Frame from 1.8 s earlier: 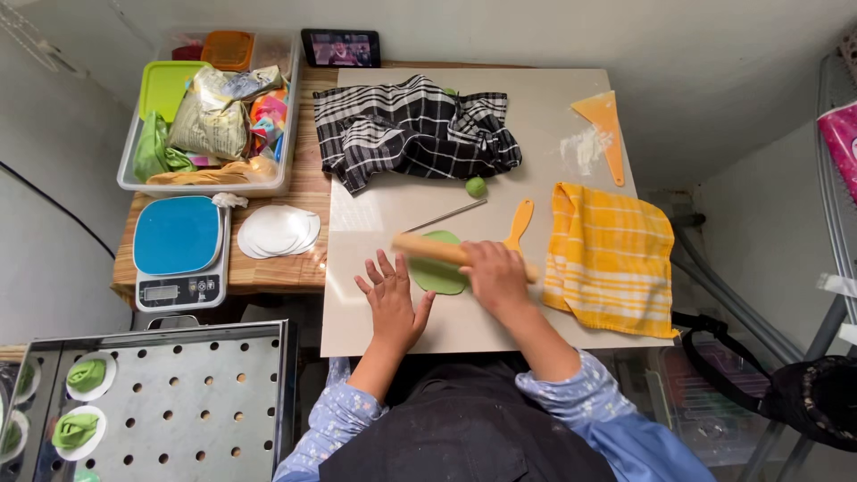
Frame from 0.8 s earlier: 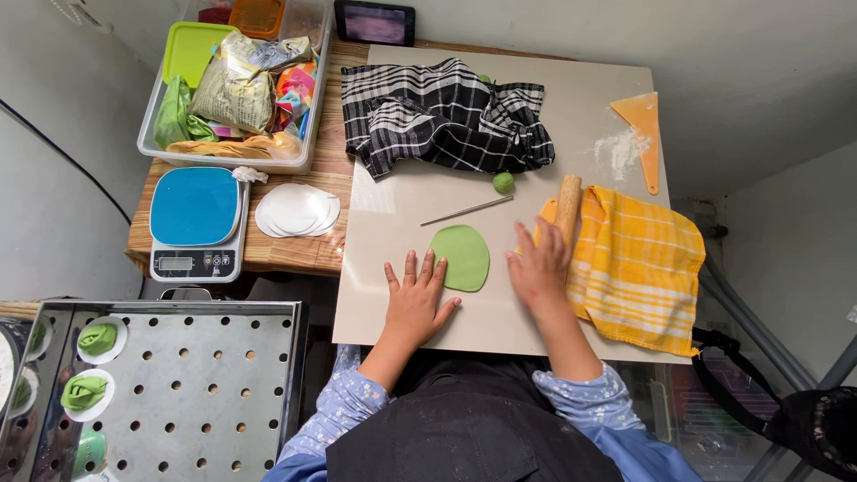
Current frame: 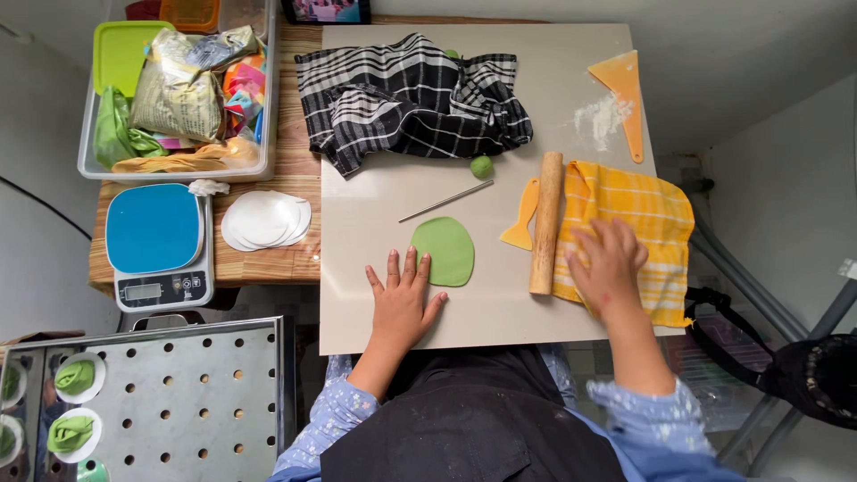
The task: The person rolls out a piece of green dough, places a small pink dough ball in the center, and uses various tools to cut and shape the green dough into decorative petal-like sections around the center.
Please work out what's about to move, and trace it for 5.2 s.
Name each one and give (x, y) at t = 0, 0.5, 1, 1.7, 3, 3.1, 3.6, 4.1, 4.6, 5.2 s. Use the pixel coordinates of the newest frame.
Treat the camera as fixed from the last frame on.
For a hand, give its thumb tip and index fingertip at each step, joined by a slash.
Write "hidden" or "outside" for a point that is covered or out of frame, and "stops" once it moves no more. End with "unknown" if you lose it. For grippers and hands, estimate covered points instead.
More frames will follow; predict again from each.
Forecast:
small pink dough ball: hidden hidden (593, 198) hidden hidden hidden hidden hidden hidden (440, 258)
right hand: (569, 256)/(573, 234) (598, 186)/(586, 174) (649, 189)/(649, 216) (595, 189)/(593, 185) (437, 266)/(434, 257) (437, 265)/(435, 257) (438, 266)/(435, 256) (437, 264)/(433, 256) (436, 265)/(433, 254) (442, 265)/(439, 249)

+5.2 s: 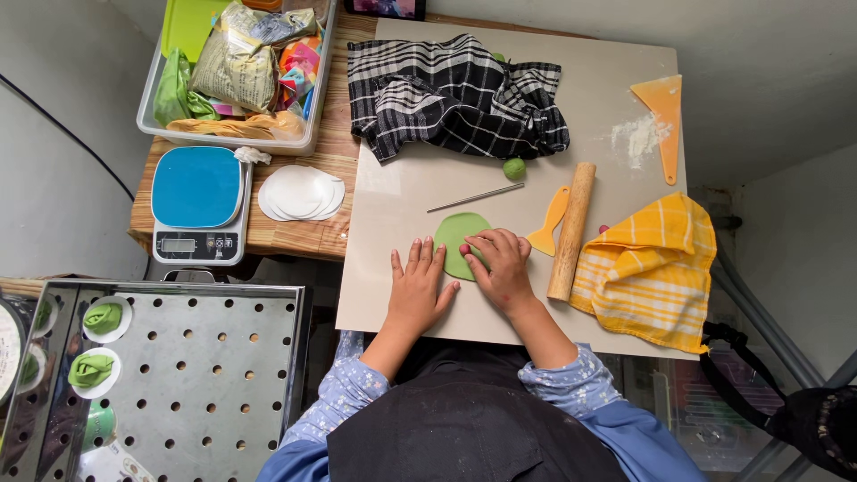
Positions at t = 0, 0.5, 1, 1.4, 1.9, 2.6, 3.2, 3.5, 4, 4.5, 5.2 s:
wooden rolling pin: (572, 232) (572, 232) (572, 232) (582, 230) (579, 224) (584, 226) (503, 278) (491, 271) (496, 282) (488, 264) (470, 273)
left hand: (459, 285)/(444, 247) (458, 284)/(444, 246) (462, 290)/(456, 259) (457, 285)/(450, 255) (459, 290)/(450, 256) (460, 289)/(453, 257) (453, 279)/(438, 240) (455, 261)/(438, 222) (454, 287)/(442, 251) (455, 256)/(447, 231) (448, 250)/(437, 221)
right hand: (466, 255)/(466, 239) (481, 264)/(484, 241) (519, 250)/(530, 231) (565, 255)/(582, 214) (556, 250)/(574, 213) (566, 251)/(575, 216) (522, 281)/(505, 267) (512, 272)/(497, 260) (488, 302)/(509, 262) (487, 281)/(496, 256) (481, 281)/(488, 244)

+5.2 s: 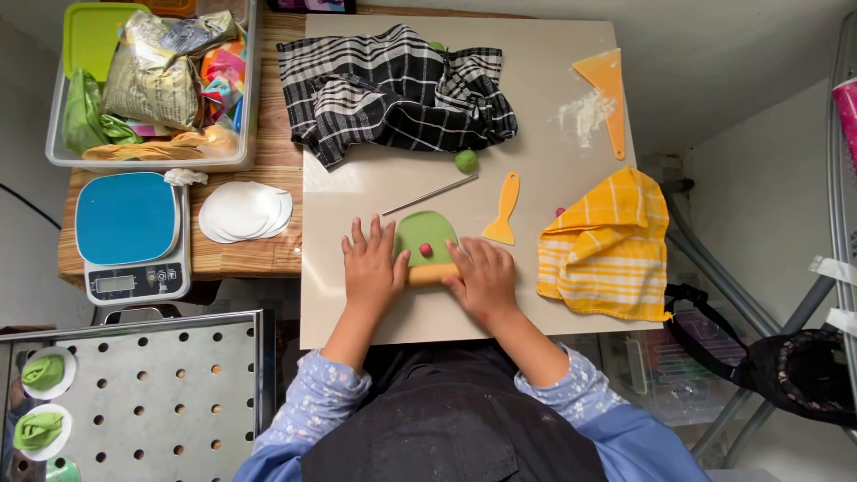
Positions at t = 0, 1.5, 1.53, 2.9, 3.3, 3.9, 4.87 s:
wooden rolling pin: (431, 274) (420, 221) (420, 221) (488, 171) (539, 218) (527, 196) (420, 222)
thin metal stick: (430, 195) (430, 195) (430, 195) (423, 198) (427, 197) (379, 190) (355, 177)
left hand: (407, 253)/(393, 224) (387, 205)/(372, 217) (386, 208)/(372, 217) (382, 209)/(373, 183) (384, 206)/(381, 206) (366, 230)/(362, 224) (395, 226)/(375, 196)
right hand: (444, 281)/(447, 242) (442, 234)/(447, 205) (440, 235)/(445, 207) (490, 213)/(505, 196) (500, 237)/(532, 208) (494, 247)/(517, 207) (448, 228)/(441, 201)

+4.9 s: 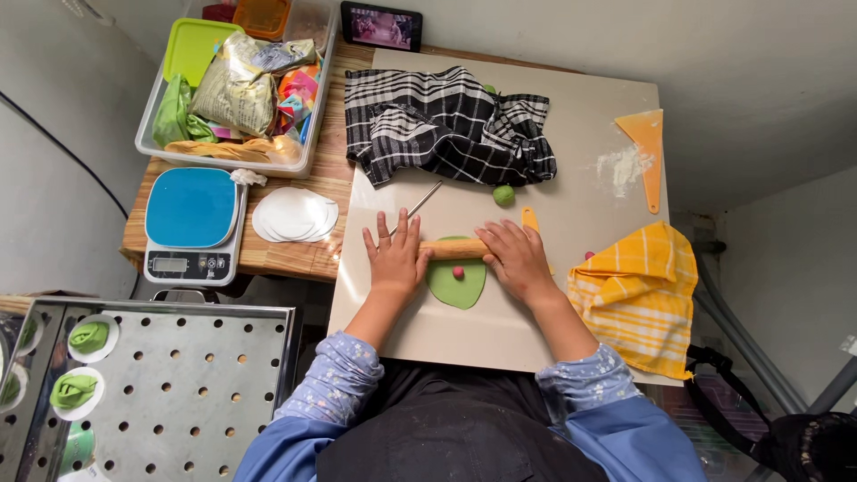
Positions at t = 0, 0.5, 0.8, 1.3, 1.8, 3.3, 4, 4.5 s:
wooden rolling pin: (455, 249) (456, 233) (495, 244) (471, 264) (480, 263) (506, 248) (454, 289) (449, 299)
small pink dough ball: (458, 272) (458, 272) (458, 272) (440, 265) (439, 265) hidden (457, 270) (457, 270)
left hand: (431, 249)/(416, 219) (430, 213)/(412, 182) (464, 286)/(459, 255) (446, 271)/(441, 256) (442, 268)/(440, 257) (459, 279)/(460, 260) (427, 270)/(420, 246) (435, 289)/(423, 259)
right hand: (482, 258)/(478, 232) (475, 251)/(484, 228) (488, 273)/(504, 264) (460, 259)/(474, 231) (464, 245)/(470, 211) (503, 278)/(522, 254) (469, 311)/(468, 281) (464, 323)/(461, 295)

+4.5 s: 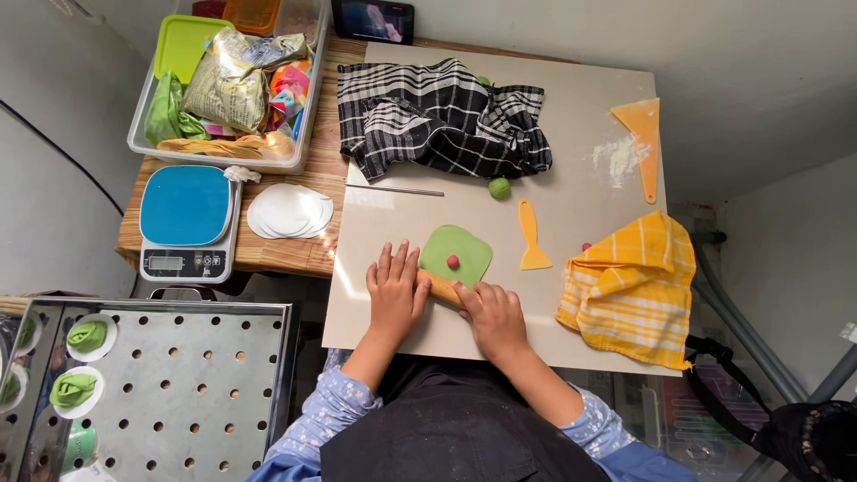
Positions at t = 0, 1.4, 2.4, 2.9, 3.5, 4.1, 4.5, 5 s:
wooden rolling pin: (445, 291) (559, 251) stops
small orange plastic spatula: (530, 237) (512, 231) (508, 241) (507, 242) (521, 267) (480, 245) (469, 242) (462, 233)
left hand: (430, 281)/(418, 251) (449, 272)/(449, 254) (450, 276)/(448, 265) (449, 278)/(448, 259) (453, 285)/(444, 258) (444, 271)/(439, 265) stops
right hand: (460, 315)/(456, 287) (493, 252)/(501, 232) (505, 246)/(519, 224) (508, 260)/(515, 231) (516, 261)/(526, 246) (473, 236)/(496, 227) (462, 234)/(478, 225) (460, 228)/(467, 221)

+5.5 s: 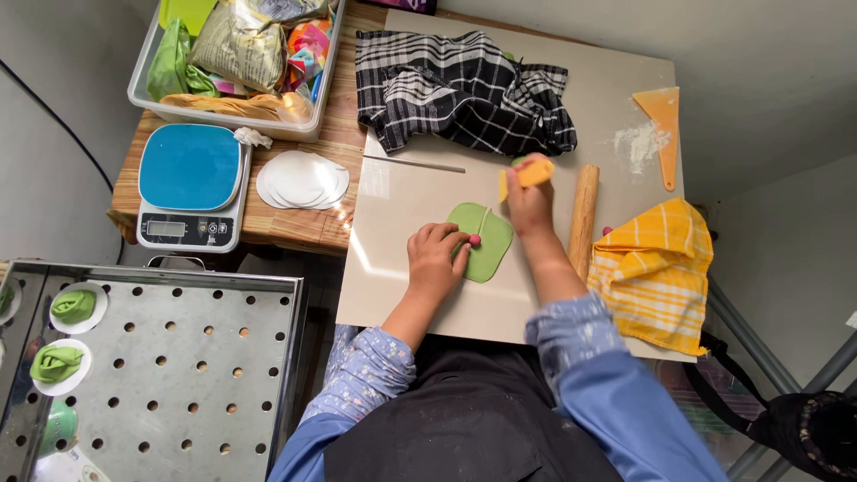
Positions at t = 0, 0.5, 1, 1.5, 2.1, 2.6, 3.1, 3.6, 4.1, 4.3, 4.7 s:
small orange plastic spatula: (522, 178) (511, 235) (507, 236) (534, 242) (491, 245) (502, 281) (497, 264) (441, 236) (448, 231) (451, 234) (453, 237)
left hand: (467, 246)/(466, 241) (468, 247)/(466, 240) (467, 248)/(467, 241) (465, 246)/(466, 238) (463, 247)/(467, 238) (462, 248)/(465, 238) (495, 293)/(493, 267) (449, 243)/(450, 237) (450, 245)/(454, 236) (455, 247)/(459, 238) (459, 248)/(461, 240)
right hand: (512, 169)/(523, 164) (499, 237)/(513, 227) (498, 237)/(509, 233) (519, 242)/(536, 238) (481, 243)/(488, 235) (490, 278)/(495, 275) (479, 272)/(492, 251) (537, 219)/(546, 207) (534, 210)/(547, 197) stops

